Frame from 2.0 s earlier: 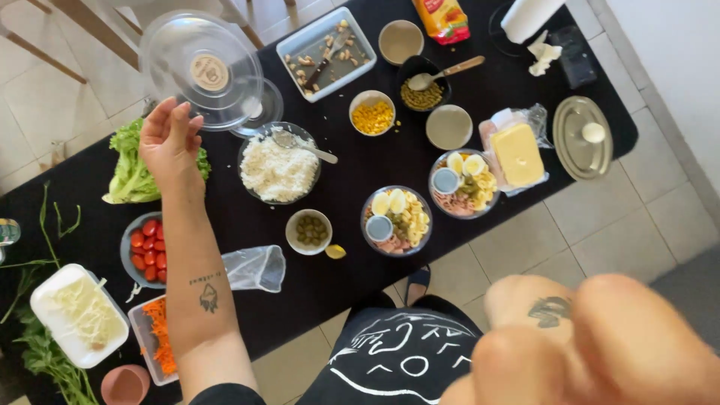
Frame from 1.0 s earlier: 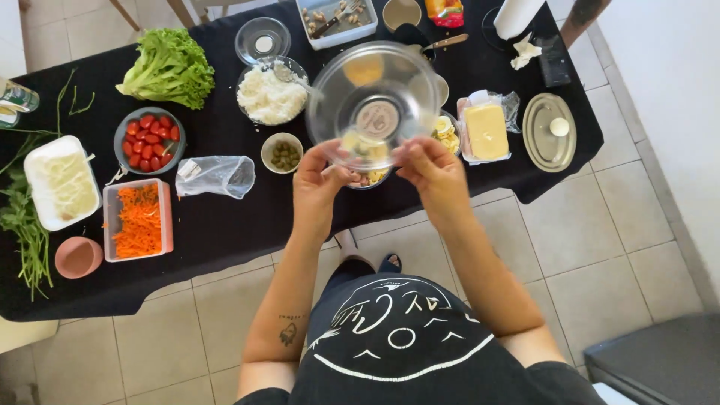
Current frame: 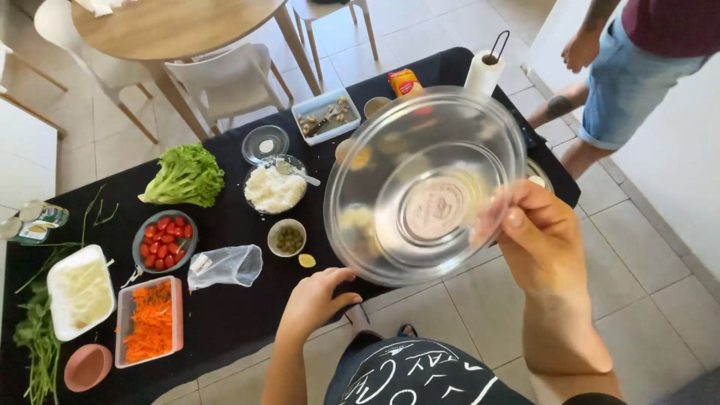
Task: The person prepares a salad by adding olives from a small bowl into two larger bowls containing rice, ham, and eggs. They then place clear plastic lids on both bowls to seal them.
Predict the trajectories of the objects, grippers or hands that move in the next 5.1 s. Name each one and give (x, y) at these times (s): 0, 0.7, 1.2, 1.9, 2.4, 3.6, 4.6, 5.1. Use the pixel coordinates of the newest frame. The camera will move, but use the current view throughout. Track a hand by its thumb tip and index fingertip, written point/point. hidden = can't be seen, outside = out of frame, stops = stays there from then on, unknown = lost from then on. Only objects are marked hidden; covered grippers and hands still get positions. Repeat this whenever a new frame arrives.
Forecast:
clear plastic lid with round sticker: (426, 189) (394, 184) (428, 212) (514, 208) (611, 248) (469, 186) (478, 206) (467, 200)
left hand: (360, 296)/(357, 272) (319, 217)/(310, 192) (350, 271)/(339, 237) (432, 256)/(426, 234) (499, 273)/(499, 240) (378, 235)/(376, 205) (373, 240)/(381, 212) (367, 236)/(376, 212)
right hand: (508, 209)/(491, 208) (473, 190)/(470, 175) (536, 206)/(542, 185) (616, 253)/(638, 194) (674, 336)/(639, 299) (578, 336)/(570, 328) (530, 261)/(529, 254) (530, 260)/(520, 250)

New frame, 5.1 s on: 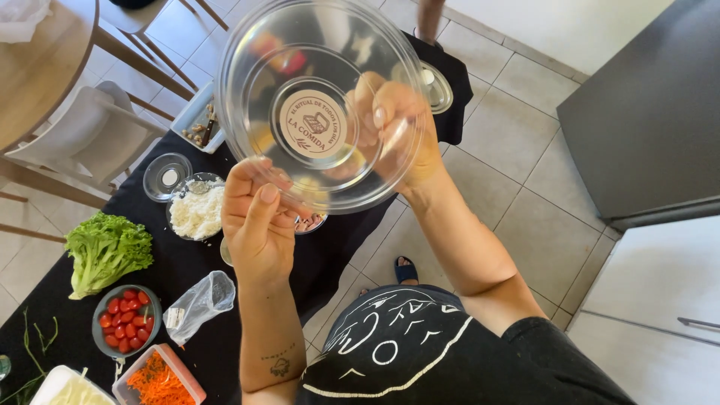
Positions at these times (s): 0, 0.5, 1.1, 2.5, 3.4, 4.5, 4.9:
clear plastic lid with round sticker: (321, 107) (327, 132) (474, 115) (446, 138) (396, 122) (393, 139) (382, 135)
left hand: (268, 190)/(264, 166) (278, 211)/(267, 199) (404, 164)/(404, 146) (371, 178)/(369, 160) (339, 175)/(337, 157) (333, 181)/(337, 159) (328, 180)/(328, 160)
right hand: (383, 123)/(380, 122) (431, 173)/(433, 162) (510, 255)/(504, 248) (522, 204)/(494, 193) (558, 163)/(571, 150) (496, 166)/(471, 180) (478, 189)/(479, 182)

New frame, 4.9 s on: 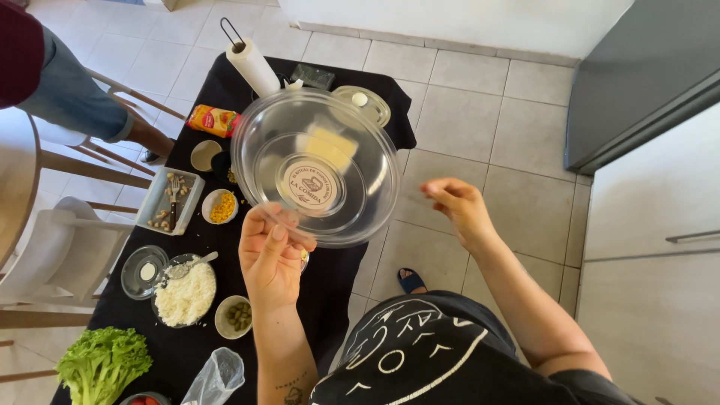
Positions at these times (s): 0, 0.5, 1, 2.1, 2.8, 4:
clear plastic lid with round sticker: (315, 171) (316, 174) (317, 175) (261, 180) (275, 188) (354, 105)
left hand: (279, 227)/(274, 209) (282, 230)/(279, 210) (280, 234)/(275, 214) (243, 255)/(231, 242) (264, 278)/(242, 264) (338, 335)/(337, 333)
right hand: (425, 187)/(425, 180) (405, 177)/(384, 174) (401, 161)/(391, 179) (347, 215)/(355, 210) (349, 188)/(335, 187) (413, 125)/(408, 133)

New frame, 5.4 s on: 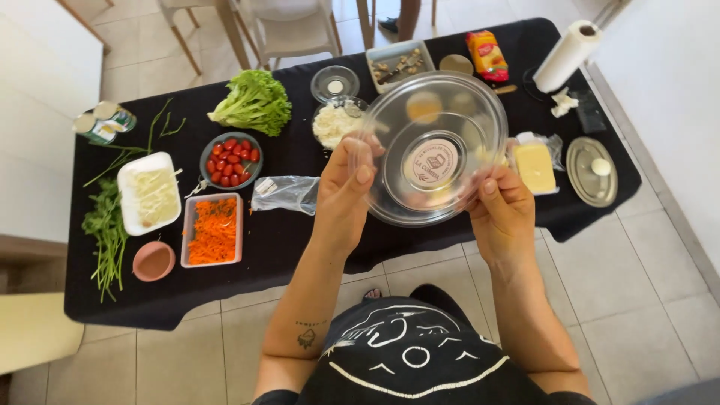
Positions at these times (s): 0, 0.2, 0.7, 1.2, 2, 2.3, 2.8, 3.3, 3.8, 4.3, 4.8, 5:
clear plastic lid with round sticker: (432, 151) (422, 157) (415, 272) outside outside outside outside outside outside outside outside outside
left hand: (371, 169)/(373, 164) (374, 193)/(354, 158) (387, 337)/(373, 339) outside outside outside outside outside outside outside outside outside
right hand: (489, 182)/(484, 184) (481, 183)/(475, 179) (467, 243)/(462, 240) (381, 381)/(375, 383) outside outside outside outside outside outside outside outside

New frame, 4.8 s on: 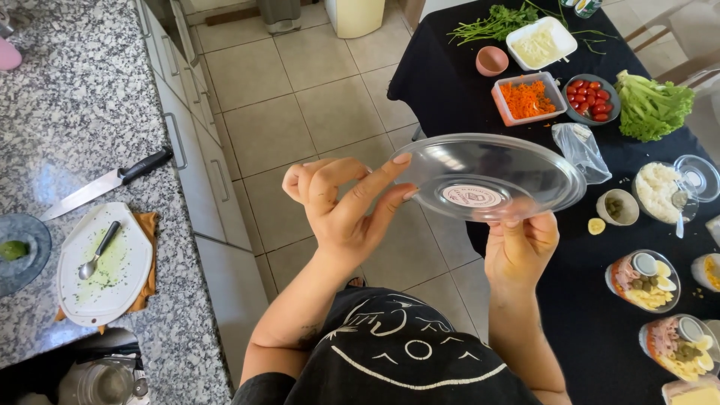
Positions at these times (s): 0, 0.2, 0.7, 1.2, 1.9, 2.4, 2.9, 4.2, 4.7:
clear plastic lid with round sticker: (486, 179) (485, 177) (490, 157) (433, 122) outside outside (111, 24) outside outside
left hand: (412, 185)/(404, 161) (411, 182)/(403, 159) (406, 202)/(384, 201) (367, 131)/(369, 103) (284, 174)/(280, 194) (218, 141)/(228, 154) (134, 80)/(124, 86) (394, 100)/(405, 102) (439, 95)/(432, 97)
right hand: (514, 213)/(509, 212) (514, 212)/(508, 211) (508, 193)/(503, 195) (463, 171)/(457, 167) outside outside (104, 14)/(105, 20) outside outside

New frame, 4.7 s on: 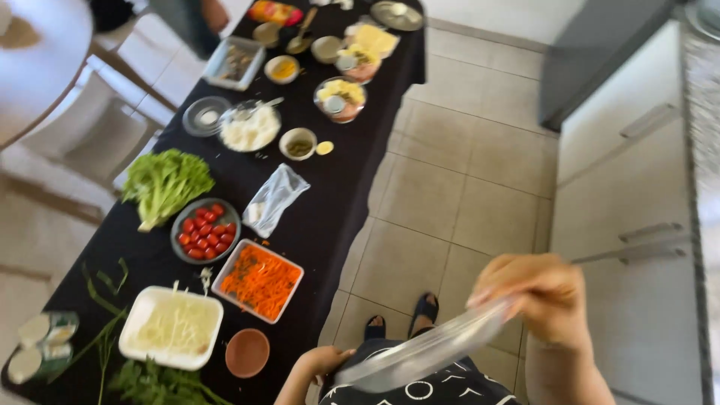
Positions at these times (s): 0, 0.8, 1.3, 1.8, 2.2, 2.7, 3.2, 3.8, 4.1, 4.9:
clear plastic lid with round sticker: (422, 351) (424, 18) outside outside outside outside (471, 6) (436, 19) (322, 39) (342, 88)
left hand: (358, 349)/(347, 358) (388, 99)/(386, 89) (367, 19)/(354, 7) (349, 30)/(331, 14) (335, 40)/(315, 26) (329, 50)/(310, 37) (345, 80)/(335, 68) (342, 113)/(339, 110) (307, 81)/(303, 77) (344, 113)/(328, 111)
right hand: (528, 305)/(502, 305) (472, 28)/(469, 30) outside outside outside (425, 4)/outside (489, 24)/(491, 15) (449, 38)/(450, 37) (343, 22)/(345, 22) (349, 68)/(347, 66)

